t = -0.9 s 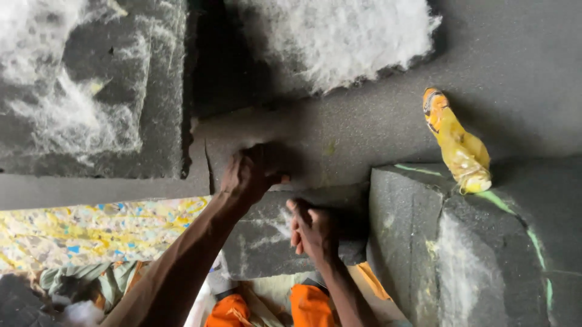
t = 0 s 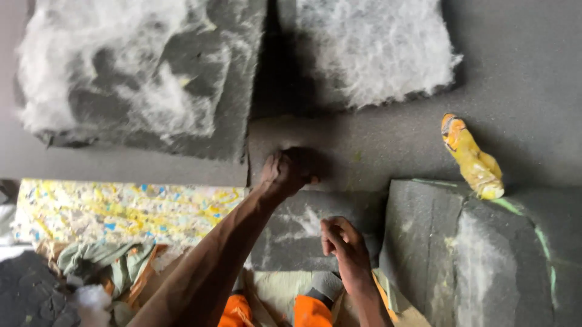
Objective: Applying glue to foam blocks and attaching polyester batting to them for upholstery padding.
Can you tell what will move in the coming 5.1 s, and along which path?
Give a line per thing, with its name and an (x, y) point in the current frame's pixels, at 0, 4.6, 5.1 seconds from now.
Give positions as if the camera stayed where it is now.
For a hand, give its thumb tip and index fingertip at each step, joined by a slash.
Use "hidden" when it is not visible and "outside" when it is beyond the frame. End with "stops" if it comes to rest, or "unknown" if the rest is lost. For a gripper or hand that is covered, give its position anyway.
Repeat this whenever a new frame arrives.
dark foam block with white batting remnants: (141, 64) (336, 56) (304, 118)
right hand: (325, 227)/(321, 230) (277, 185)/(277, 177) (307, 269)/(330, 224)

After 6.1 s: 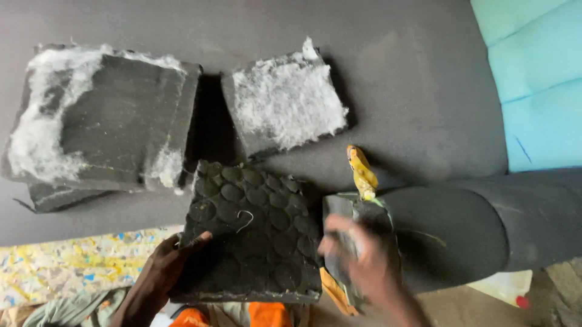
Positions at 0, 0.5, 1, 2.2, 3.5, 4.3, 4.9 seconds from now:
dark foam block with white batting remnants: (247, 232) (217, 196) (235, 218) (284, 249) hidden outside outside
yellow plastic glue bottle: (362, 174) (363, 173) (371, 158) hidden (270, 313) hidden hidden
left hand: (204, 237)/(209, 247) (220, 258)/(180, 225) (247, 247)/(211, 220) (261, 308)/(258, 291) unknown
right hand: (325, 249)/(330, 227) (359, 168)/(367, 169) (391, 180)/(378, 169) unknown

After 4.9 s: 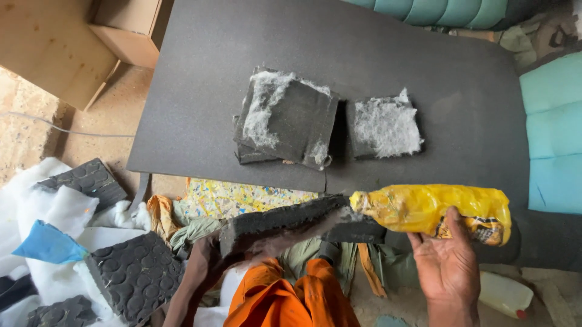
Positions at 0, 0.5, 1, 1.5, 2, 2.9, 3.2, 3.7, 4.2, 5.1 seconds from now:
dark foam block with white batting remnants: (284, 229) (249, 223) (263, 206) (265, 210) (254, 216) (277, 230) (280, 231) (279, 231) (285, 233) (282, 234)
yellow plastic glue bottle: (432, 212) (453, 221) (428, 213) (435, 217) (432, 211) (403, 208) (377, 204) (382, 200) stops
left hand: (244, 255)/(237, 245) (210, 251)/(208, 232) (219, 236)/(223, 224) (250, 216)/(239, 207) (211, 213)/(212, 218) (246, 250)/(241, 224) (256, 249)/(249, 225) (249, 253)/(241, 228) (257, 252)/(249, 228) (255, 253)/(251, 228)
right hand: (455, 216)/(451, 202) (475, 226)/(469, 212) (456, 218)/(447, 207) (441, 218)/(448, 203) (442, 212)/(444, 201) (390, 214)/(406, 199) (356, 216)/(367, 205) (366, 210)/(372, 202) (370, 208)/(380, 195) (361, 213)/(370, 191)

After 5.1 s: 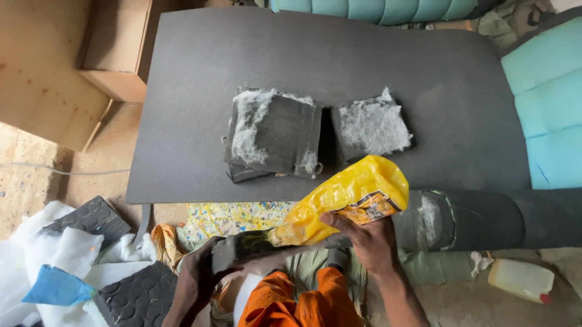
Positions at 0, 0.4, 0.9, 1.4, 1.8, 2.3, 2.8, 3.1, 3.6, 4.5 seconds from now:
dark foam block with white batting remnants: (264, 250) (261, 249) (237, 247) (244, 234) (257, 234) (247, 238) (251, 241) (253, 230) (241, 229) (207, 224)
yellow plastic glue bottle: (346, 202) (366, 197) (405, 187) (367, 185) (372, 174) (371, 191) (342, 185) (359, 203) (359, 167) (409, 183)
left hand: (237, 272)/(232, 247) (226, 271)/(224, 248) (210, 273)/(221, 252) (242, 277)/(250, 257) (244, 286)/(256, 268) (239, 276)/(250, 251) (245, 270)/(249, 255) (235, 265)/(230, 254) (193, 265)/(187, 260) (152, 263)/(148, 262)
right hand: (329, 220)/(338, 197) (352, 213)/(365, 190) (394, 198)/(402, 184) (350, 200)/(359, 196) (355, 185)/(364, 184) (360, 205)/(364, 191) (331, 201)/(335, 183) (350, 216)/(351, 197) (342, 181)/(349, 173) (420, 187)/(418, 178)

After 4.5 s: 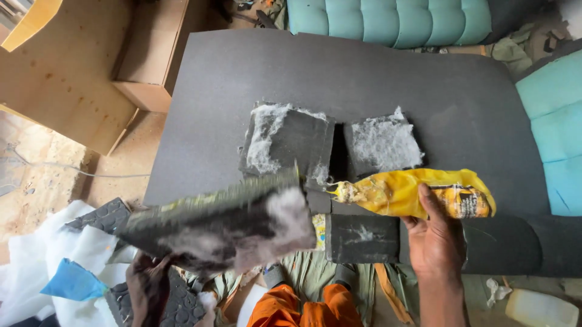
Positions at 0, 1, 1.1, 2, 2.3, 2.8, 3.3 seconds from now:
dark foam block with white batting remnants: (223, 225) (246, 246) (244, 249) (239, 234) (240, 233) (242, 242) (244, 224)
yellow plastic glue bottle: (416, 193) (411, 175) (408, 153) (398, 185) (413, 146) (415, 134) (406, 176)
left hand: (170, 258)/(166, 257) (177, 238)/(189, 237) (178, 238)/(189, 237) (171, 227)/(183, 226) (179, 227)/(190, 224) (179, 230)/(189, 227) (180, 225)/(190, 226)
right hand: (427, 197)/(425, 189) (392, 188)/(409, 171) (391, 164)/(412, 152) (384, 201)/(397, 177) (398, 157)/(417, 143) (395, 147)/(416, 131) (393, 187)/(408, 167)

